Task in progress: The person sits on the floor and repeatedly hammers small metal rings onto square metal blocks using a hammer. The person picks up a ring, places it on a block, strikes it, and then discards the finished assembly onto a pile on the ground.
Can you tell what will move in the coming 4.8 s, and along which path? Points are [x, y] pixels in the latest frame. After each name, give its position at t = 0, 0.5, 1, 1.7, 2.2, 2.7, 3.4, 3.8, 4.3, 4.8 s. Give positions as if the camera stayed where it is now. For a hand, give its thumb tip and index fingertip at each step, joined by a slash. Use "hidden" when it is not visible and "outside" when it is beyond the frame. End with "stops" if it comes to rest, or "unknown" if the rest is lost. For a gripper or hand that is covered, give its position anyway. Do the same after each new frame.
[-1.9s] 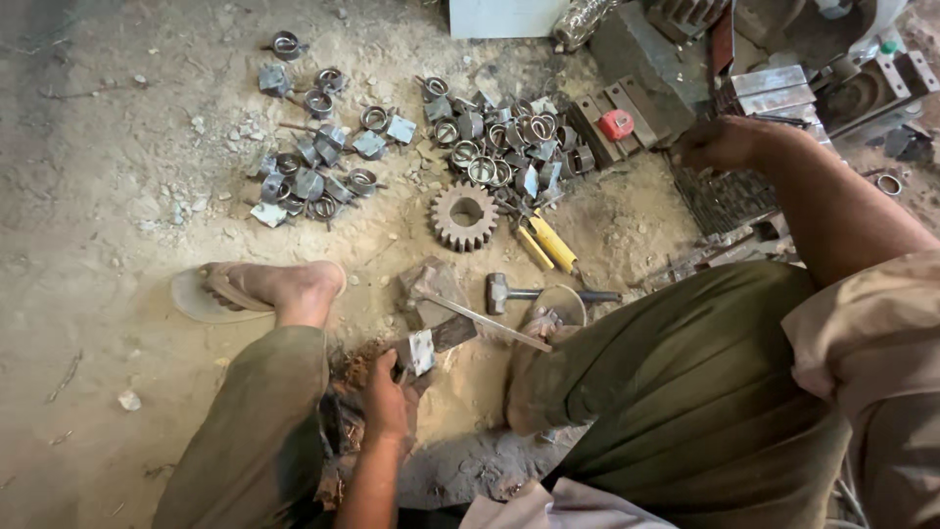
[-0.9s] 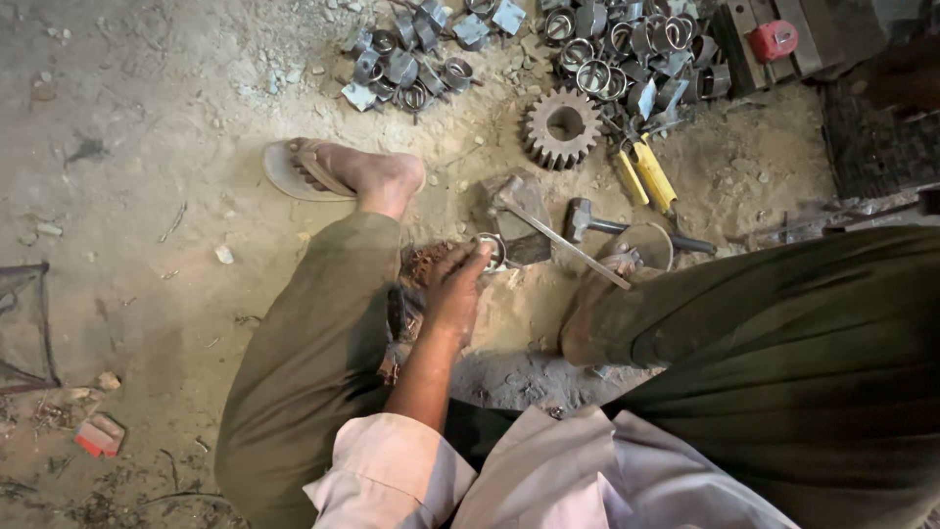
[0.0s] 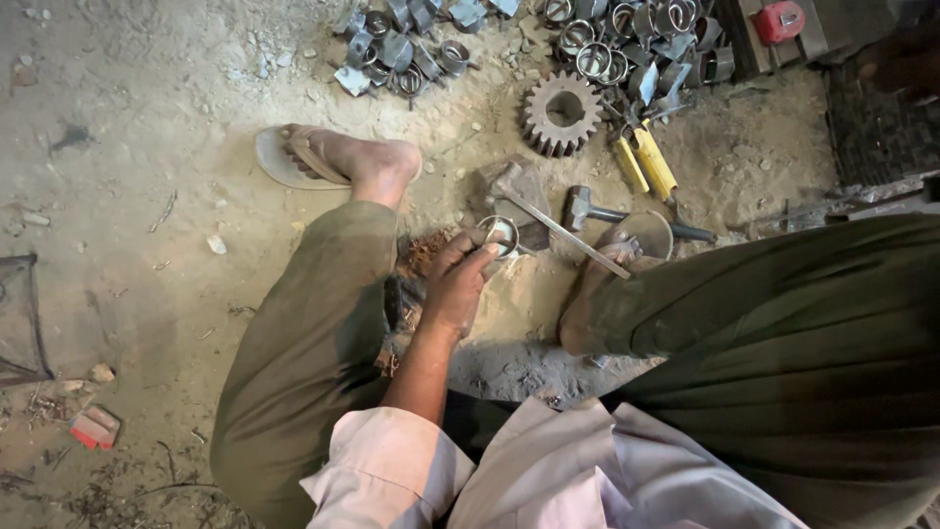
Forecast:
metal ring on square plate: [498, 237] [491, 249] [495, 250] [468, 235] [543, 138] [624, 34] stops
metal ring on square plate: [452, 57] [452, 57] [452, 57] [452, 57] [452, 57] [448, 36] [507, 107] [483, 213] [479, 249] [479, 263]
left hand: [495, 249]/[500, 240] [472, 244]/[485, 213] [485, 239]/[492, 229] [461, 228]/[455, 214] [508, 240]/[495, 222] [487, 245]/[482, 232] [477, 216]/[474, 205] [464, 213]/[480, 202] [437, 228]/[479, 214] [445, 248]/[469, 230]
right hand: [843, 70]/[849, 60] [839, 73]/[847, 61] [813, 57]/[817, 32] [472, 260]/[453, 218] [556, 61]/[604, 7] [454, 90]/[454, 59] [532, 96]/[531, 98] [508, 199]/[498, 195] [644, 328]/[675, 327] [585, 359]/[611, 332]

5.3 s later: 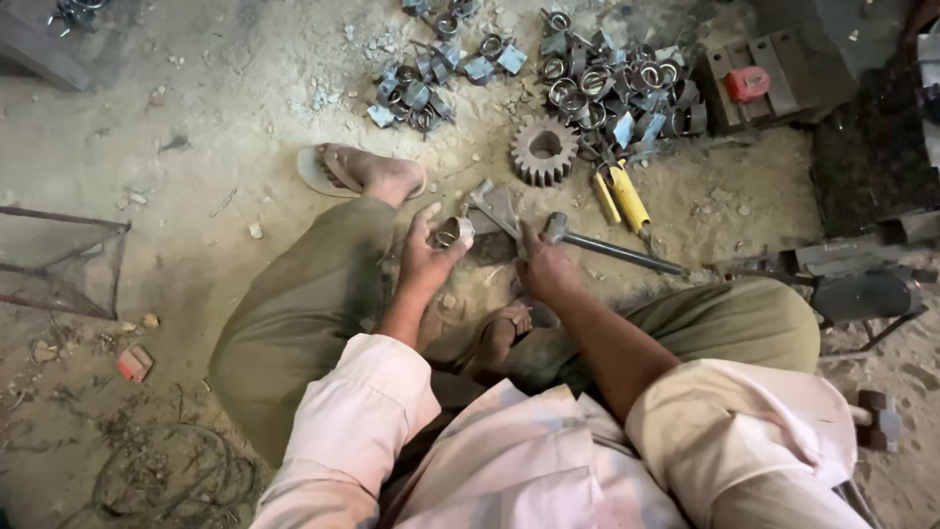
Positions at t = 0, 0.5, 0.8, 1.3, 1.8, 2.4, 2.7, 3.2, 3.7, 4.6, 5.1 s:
metal ring on square plate: [452, 234] [477, 205] [480, 209] [480, 207] [477, 203] [474, 204] [473, 205] [476, 206] [471, 207] [481, 205] [477, 201]
small hammer with thin metal handle: [499, 220] [554, 206] [522, 221] [512, 218] [516, 202] [520, 211] [524, 206] [518, 205] [509, 216] [527, 208] [523, 200]
left hand: [468, 240]/[442, 204] [491, 217]/[468, 187] [475, 222]/[474, 186] [482, 222]/[474, 192] [480, 220]/[475, 191] [485, 216]/[463, 176] [481, 223]/[467, 195] [484, 224]/[470, 190] [481, 224]/[467, 191] [487, 223]/[474, 191] [485, 220]/[466, 189]
right hand: [520, 257]/[528, 216] [568, 254]/[568, 238] [548, 259]/[547, 225] [541, 255]/[536, 215] [535, 251]/[534, 218] [542, 250]/[540, 220] [544, 252]/[544, 219] [538, 256]/[536, 225] [534, 252]/[528, 225] [547, 246]/[548, 213] [542, 248]/[543, 217]

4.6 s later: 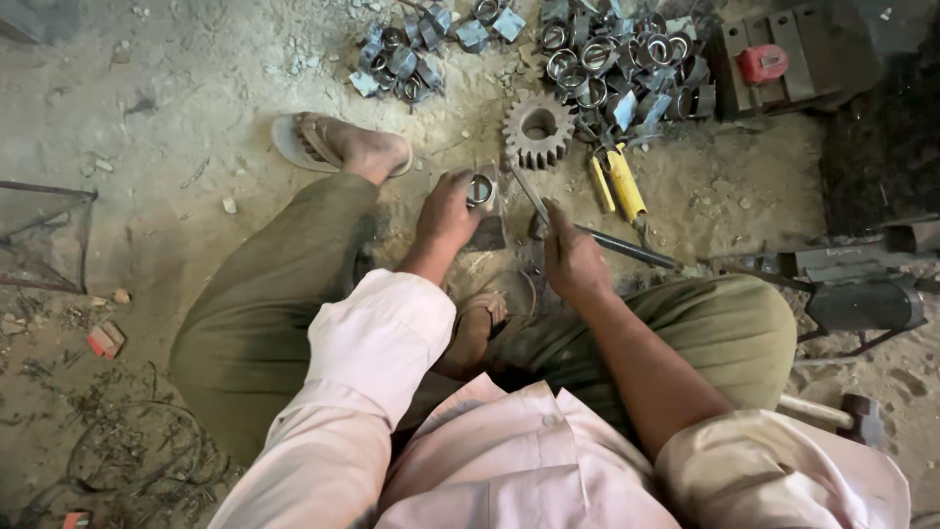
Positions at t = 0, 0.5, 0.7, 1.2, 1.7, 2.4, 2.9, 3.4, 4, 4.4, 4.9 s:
metal ring on square plate: [479, 190] [476, 185] [475, 187] [473, 188] [464, 190] [475, 185] [472, 184] [474, 187] [453, 230] [455, 235] [463, 250]
small hammer with thin metal handle: [529, 191] [524, 182] [514, 200] [521, 183] [524, 193] [524, 185] [514, 202] [524, 194] [499, 216] [502, 221] [486, 203]
left hand: [485, 208]/[472, 172] [483, 203]/[464, 169] [483, 202]/[465, 168] [483, 203]/[463, 170] [468, 212]/[458, 168] [483, 204]/[470, 171] [482, 203]/[466, 173] [481, 200]/[467, 170] [417, 234]/[455, 203] [418, 242]/[457, 207] [476, 261]/[447, 204]
right hand: [549, 235]/[551, 200] [544, 237]/[545, 203] [538, 237]/[535, 208] [539, 236]/[540, 207] [547, 238]/[547, 209] [541, 236]/[542, 206] [539, 243]/[543, 207] [541, 244]/[542, 216] [535, 263]/[521, 223] [538, 260]/[520, 224] [505, 248]/[513, 229]

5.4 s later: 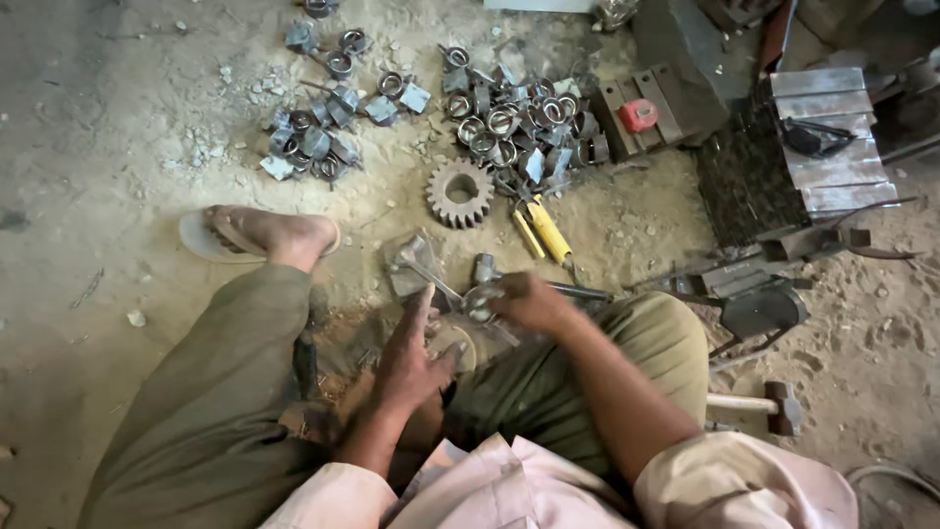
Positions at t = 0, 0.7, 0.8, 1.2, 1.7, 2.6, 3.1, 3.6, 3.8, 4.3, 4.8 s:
metal ring on square plate: [482, 301] [528, 173] stops
metal ring on square plate: [284, 143] [284, 143] [284, 143] [284, 143] [286, 138] [401, 281] [423, 280] [424, 282] [421, 285] stops
small hammer with thin metal handle: [430, 278] [433, 263] [428, 267] [430, 276] [432, 272] [485, 282] [468, 278] [465, 265] [457, 282] [457, 284] [477, 280]
left hand: [460, 348]/[427, 285] [416, 306]/[396, 279] [391, 282]/[370, 261] [313, 175]/[287, 154] [284, 144]/[273, 132] [389, 272]/[395, 257] [427, 294]/[414, 254] [431, 296]/[414, 257] [428, 298]/[410, 258] [429, 297]/[411, 259] [414, 306]/[413, 258]
right hand: [492, 306]/[496, 304] [426, 320]/[430, 258] [419, 329]/[423, 264] [455, 322]/[429, 273] [444, 325]/[430, 269] [497, 310]/[502, 309] [491, 318]/[486, 280] [490, 320]/[483, 277] [482, 322]/[477, 282] [486, 319]/[478, 281] [496, 311]/[492, 283]

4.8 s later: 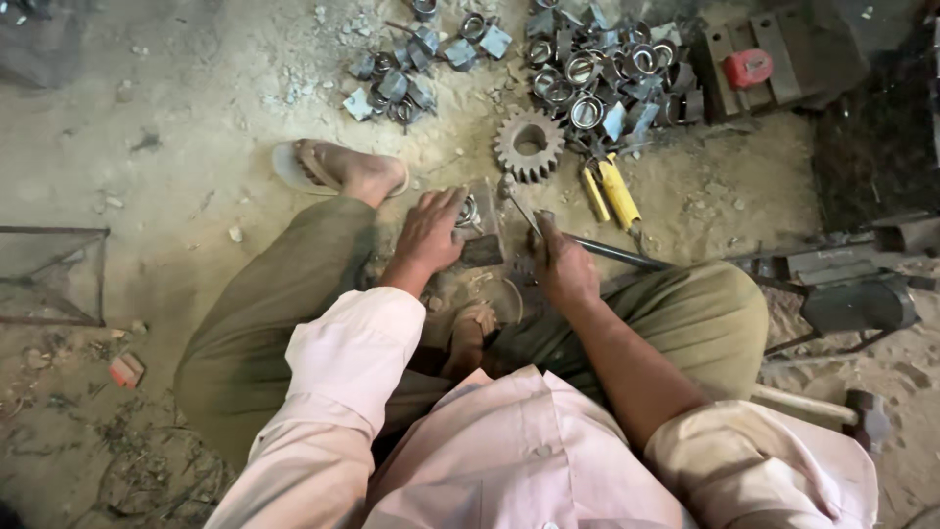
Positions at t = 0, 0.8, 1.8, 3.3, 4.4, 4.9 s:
left hand: [461, 232]/[464, 185] [473, 225]/[461, 191] [485, 221]/[451, 194] [477, 223]/[456, 202] [474, 224]/[458, 199] [469, 221]/[463, 198]

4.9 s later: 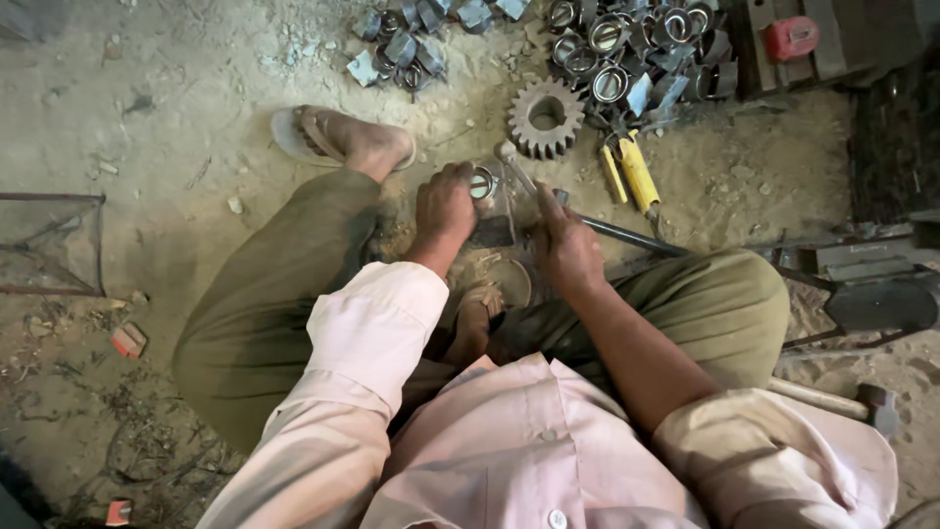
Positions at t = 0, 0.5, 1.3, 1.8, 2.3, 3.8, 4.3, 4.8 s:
metal ring on square plate: [480, 184] [453, 180] [489, 221] [649, 48] stops
metal ring on square plate: [401, 49] [401, 49] [401, 49] [401, 49] [401, 49] [450, 156] [465, 197] [472, 191]
small hammer with thin metal handle: [523, 176] [531, 176] [485, 167] [513, 203] [516, 203] [539, 177] [521, 206] [512, 191]
left hand: [478, 196]/[471, 172] [471, 188]/[449, 173] [494, 240]/[478, 188] [482, 219]/[466, 182] [421, 141]/[400, 124] [419, 157]/[423, 155] [475, 204]/[451, 165] [485, 204]/[469, 172]
right hand: [542, 231]/[540, 190] [549, 224]/[548, 193] [494, 217]/[491, 213] [524, 184]/[533, 167] [521, 245]/[530, 223] [558, 218]/[566, 216] [546, 239]/[553, 222] [543, 234]/[539, 195]

